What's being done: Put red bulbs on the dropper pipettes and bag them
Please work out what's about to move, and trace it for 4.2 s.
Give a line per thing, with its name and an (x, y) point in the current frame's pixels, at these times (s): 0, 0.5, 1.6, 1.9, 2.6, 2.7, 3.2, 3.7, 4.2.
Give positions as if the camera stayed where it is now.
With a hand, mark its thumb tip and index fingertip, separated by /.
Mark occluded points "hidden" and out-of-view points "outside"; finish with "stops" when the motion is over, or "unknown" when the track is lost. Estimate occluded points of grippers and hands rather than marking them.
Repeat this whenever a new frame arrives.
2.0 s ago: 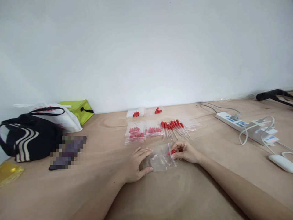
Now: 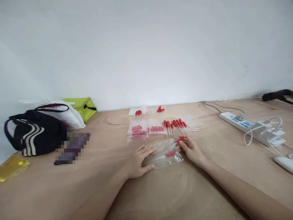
red-bulb dropper pipette: (176, 142) (163, 154) stops
red-bulb dropper pipette: (173, 131) (173, 131) (188, 138) (172, 145) (164, 149) stops
red-bulb dropper pipette: hidden hidden (169, 129) (169, 129) (169, 129) (169, 129) (170, 129) (190, 139) (186, 141)
left hand: (153, 167)/(157, 149) (153, 166)/(157, 149) (154, 166)/(158, 154) (154, 167)/(157, 150) (154, 165)/(158, 151) (154, 166)/(158, 152) (154, 166)/(159, 156) stops
right hand: (179, 141)/(179, 138) (171, 149)/(174, 153) (185, 135)/(191, 129) (177, 142)/(176, 140) (173, 143)/(174, 148) (176, 138)/(175, 141) (171, 130)/(170, 128) (186, 138)/(195, 125) (183, 139)/(189, 129)

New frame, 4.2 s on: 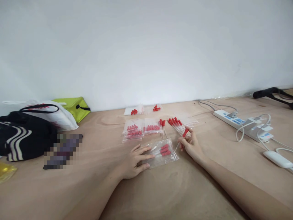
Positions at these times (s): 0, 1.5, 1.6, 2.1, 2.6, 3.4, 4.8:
red-bulb dropper pipette: (182, 139) (158, 148) (158, 146) (158, 146) (158, 146) (158, 146) hidden
red-bulb dropper pipette: (163, 129) (163, 129) (163, 129) (164, 127) (175, 129) (182, 142) (160, 149)
left hand: (149, 166)/(156, 157) (148, 162)/(152, 148) (148, 162)/(153, 149) (148, 163)/(155, 155) (147, 163)/(154, 154) stops
right hand: (179, 138)/(185, 128) (171, 146)/(168, 147) (171, 141)/(169, 141) (164, 127)/(166, 122) (175, 126)/(179, 118) (181, 138)/(184, 131) (170, 148)/(172, 148)

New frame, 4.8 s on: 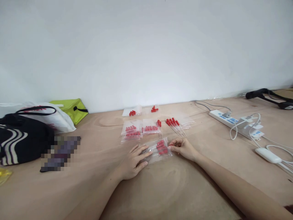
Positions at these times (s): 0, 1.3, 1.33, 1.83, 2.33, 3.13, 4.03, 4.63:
clear zip bag: (156, 150) (156, 150) (156, 151) (156, 151) (158, 154) (147, 129) (145, 130) (145, 130)
left hand: (146, 162)/(153, 153) (146, 162)/(153, 153) (146, 162)/(153, 153) (145, 162)/(153, 153) (147, 166)/(153, 151) (143, 155)/(145, 147) (144, 156)/(146, 150) (143, 156)/(145, 150)
right hand: (168, 148)/(170, 148) (165, 147)/(167, 148) (165, 146)/(168, 148) (164, 152)/(169, 156) (164, 149)/(167, 149) (148, 125)/(150, 127) (184, 123)/(185, 125) (184, 122)/(186, 125)

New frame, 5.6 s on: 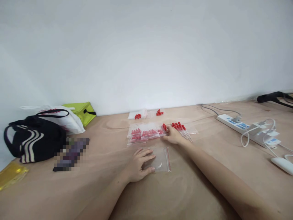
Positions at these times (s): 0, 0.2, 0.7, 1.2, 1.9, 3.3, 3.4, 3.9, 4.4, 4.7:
clear zip bag: (157, 159) (156, 159) (157, 158) (156, 156) (158, 157) (156, 156) (157, 156) (161, 156) stops
red-bulb dropper pipette: (166, 131) (166, 130) (173, 134) (173, 134) (173, 134) (173, 134) (173, 134) (173, 134) (170, 133) (183, 136)
red-bulb dropper pipette: hidden hidden (176, 132) (177, 135) (178, 143) (164, 157) (165, 156) (164, 161) stops
left hand: (154, 170)/(156, 157) (154, 170)/(156, 157) (154, 168)/(156, 155) (153, 165)/(156, 155) (155, 166)/(158, 156) (155, 166)/(157, 153) (154, 165)/(156, 152) (153, 169)/(157, 160) (153, 168)/(153, 164) (153, 168)/(155, 160)
right hand: (164, 137)/(165, 130) (165, 136)/(165, 128) (175, 134)/(173, 135) unknown

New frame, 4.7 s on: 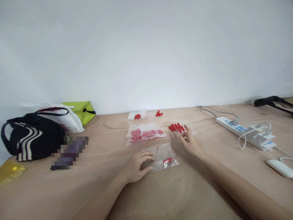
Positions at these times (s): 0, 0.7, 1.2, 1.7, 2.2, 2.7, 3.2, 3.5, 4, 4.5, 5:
red-bulb dropper pipette: (182, 137) (183, 142) (169, 154) (160, 153) stops
red-bulb dropper pipette: hidden (174, 132) (174, 132) (174, 132) (172, 132) (185, 141) (174, 147) (166, 154) (162, 155) stops
left hand: (152, 169)/(154, 161) (152, 168)/(155, 159) (151, 167)/(155, 155) (151, 167)/(158, 161) (151, 167)/(157, 160) (151, 167)/(157, 158) stops
right hand: (178, 136)/(182, 125) (183, 138)/(185, 133) (170, 153)/(172, 150) (175, 136)/(172, 136) (173, 133)/(172, 124) (185, 138)/(190, 133) (176, 145)/(176, 144) (171, 151)/(171, 148) (169, 152)/(169, 153) (184, 132)/(184, 130) (185, 127)/(184, 129)

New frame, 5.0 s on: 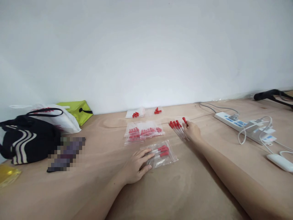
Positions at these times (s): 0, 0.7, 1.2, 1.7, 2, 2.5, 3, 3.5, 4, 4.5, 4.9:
red-bulb dropper pipette: (187, 126) (181, 139) (180, 144) (168, 149) (165, 151) (161, 152) stops
left hand: (150, 166)/(156, 156) (150, 166)/(156, 156) (150, 166)/(155, 155) (150, 166)/(155, 153) (150, 166)/(154, 152) (150, 166)/(154, 153) (149, 166)/(150, 146) (149, 166)/(149, 144) (150, 167)/(151, 147) (151, 167)/(155, 155) (151, 167)/(155, 155)
right hand: (184, 124)/(183, 126) (180, 136)/(184, 129) (178, 139)/(180, 135) (171, 147)/(170, 144) (169, 151)/(170, 149) (168, 149)/(169, 152) (169, 152)/(167, 150) (168, 153)/(167, 154) (167, 151)/(167, 154) (184, 130)/(184, 129) (178, 129)/(180, 131)

